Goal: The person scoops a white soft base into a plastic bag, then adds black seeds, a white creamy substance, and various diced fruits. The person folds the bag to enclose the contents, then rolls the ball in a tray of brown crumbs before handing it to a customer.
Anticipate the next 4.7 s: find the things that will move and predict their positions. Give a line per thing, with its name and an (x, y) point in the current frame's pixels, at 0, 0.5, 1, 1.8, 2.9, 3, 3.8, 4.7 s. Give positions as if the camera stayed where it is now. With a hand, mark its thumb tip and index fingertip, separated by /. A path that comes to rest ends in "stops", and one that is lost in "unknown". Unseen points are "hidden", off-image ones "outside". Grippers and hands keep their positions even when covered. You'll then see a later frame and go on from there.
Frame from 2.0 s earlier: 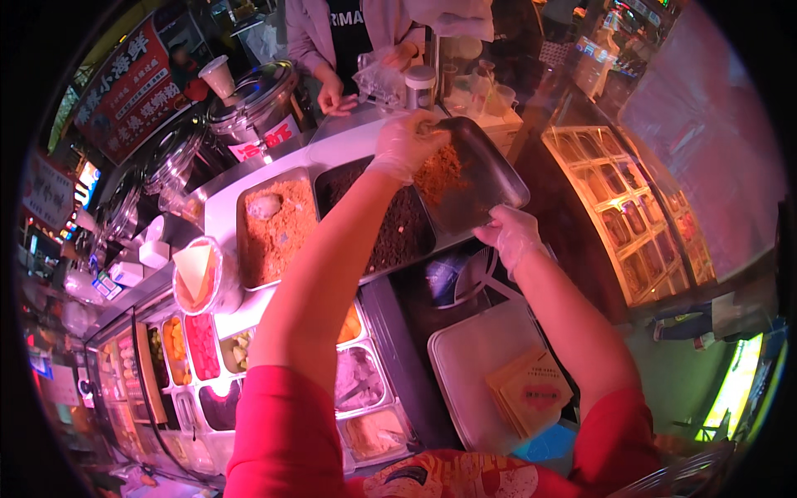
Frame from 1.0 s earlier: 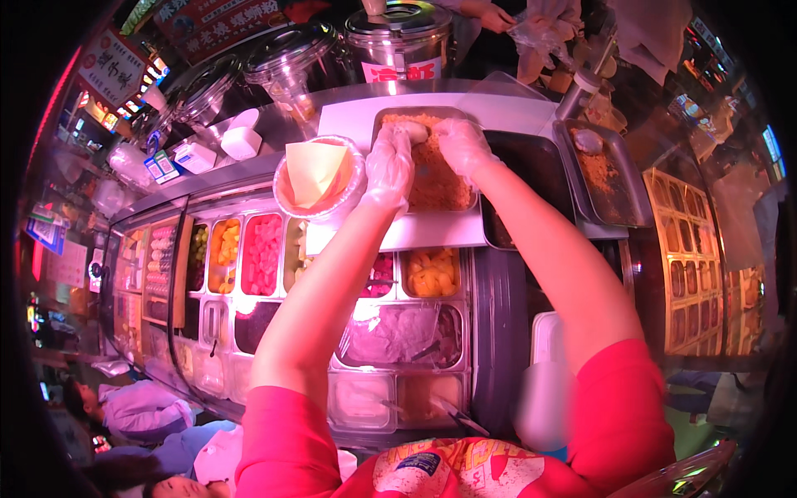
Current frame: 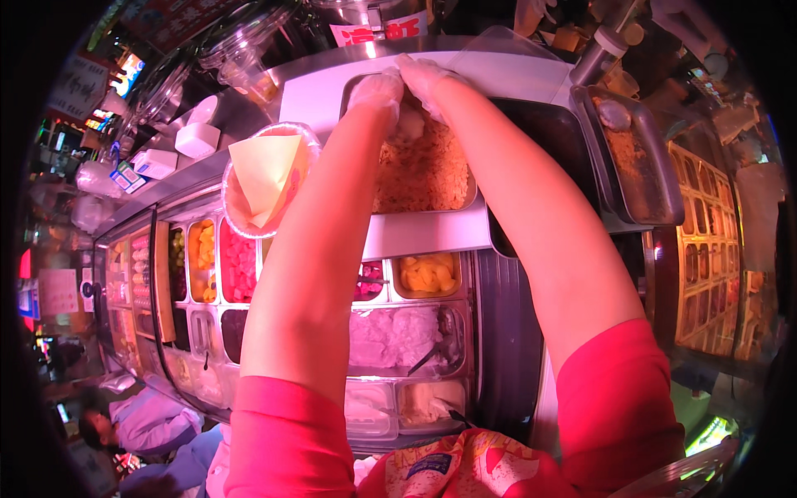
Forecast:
white filled dough ball (crumb-coated): (408, 122) (399, 108) (404, 117) (404, 121) (402, 135) (403, 134) (400, 131) (404, 114)
left hand: (390, 73)/(389, 82) (393, 120)/(393, 124) (377, 164)/(378, 154) (369, 98)/(386, 98) (394, 131)/(390, 119) (391, 131)/(390, 122) (352, 107)/(384, 96) (353, 107)/(384, 97)
right hand: (397, 61)/(410, 78) (402, 95)/(411, 113) (423, 134)/(420, 134) (420, 85)/(414, 85) (406, 116)/(399, 121) (401, 121)/(395, 125) (404, 94)/(393, 98) (457, 59)/(429, 65)

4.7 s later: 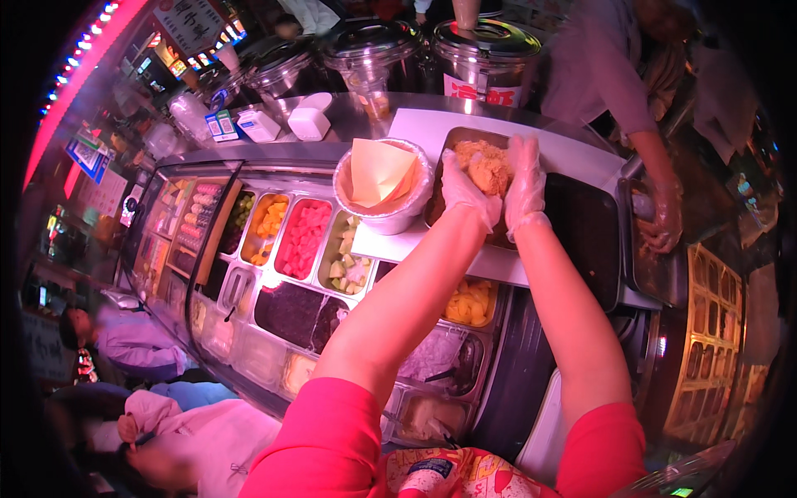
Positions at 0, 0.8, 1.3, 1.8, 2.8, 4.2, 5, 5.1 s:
white filled dough ball (crumb-coated): (486, 169) (376, 189) (387, 203) hidden hidden hidden hidden hidden
tan paper pouch: (379, 172) (377, 177) (379, 191) (376, 190) stops
left hand: (450, 152)/(473, 152) (388, 137)/(392, 155) (367, 162)/(371, 150) (359, 163)/(356, 158) (465, 369)/(473, 351) (427, 461)/(437, 455) outside outside
right hand: (536, 138)/(513, 136) (404, 187)/(389, 177) (412, 196)/(404, 194) (392, 217)/(406, 219) (552, 390)/(553, 377) (552, 430)/(479, 422) outside outside

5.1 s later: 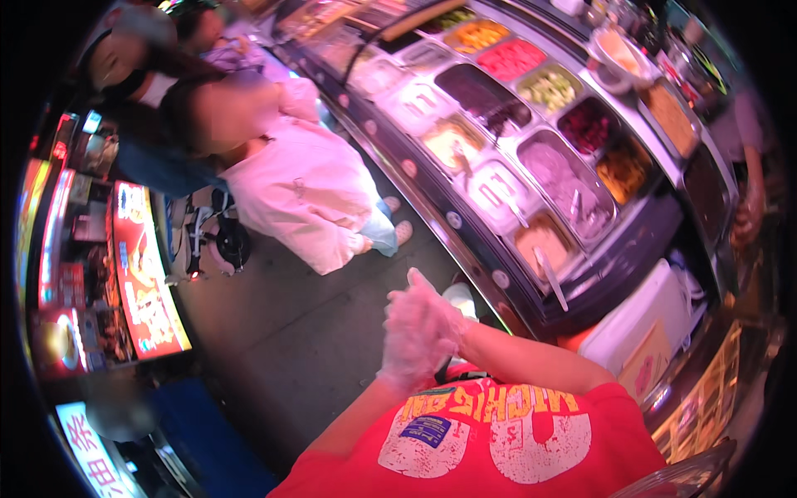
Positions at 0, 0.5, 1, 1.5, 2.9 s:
left hand: (431, 334)/(417, 302) (425, 330)/(409, 298) (401, 308)/(393, 303) (451, 273)/(438, 238) (529, 240)/(538, 211)
right hand: (414, 274)/(387, 304) (411, 276)/(390, 299) (539, 250)/(498, 260) (589, 241)/(554, 233) (649, 262)/(623, 245)

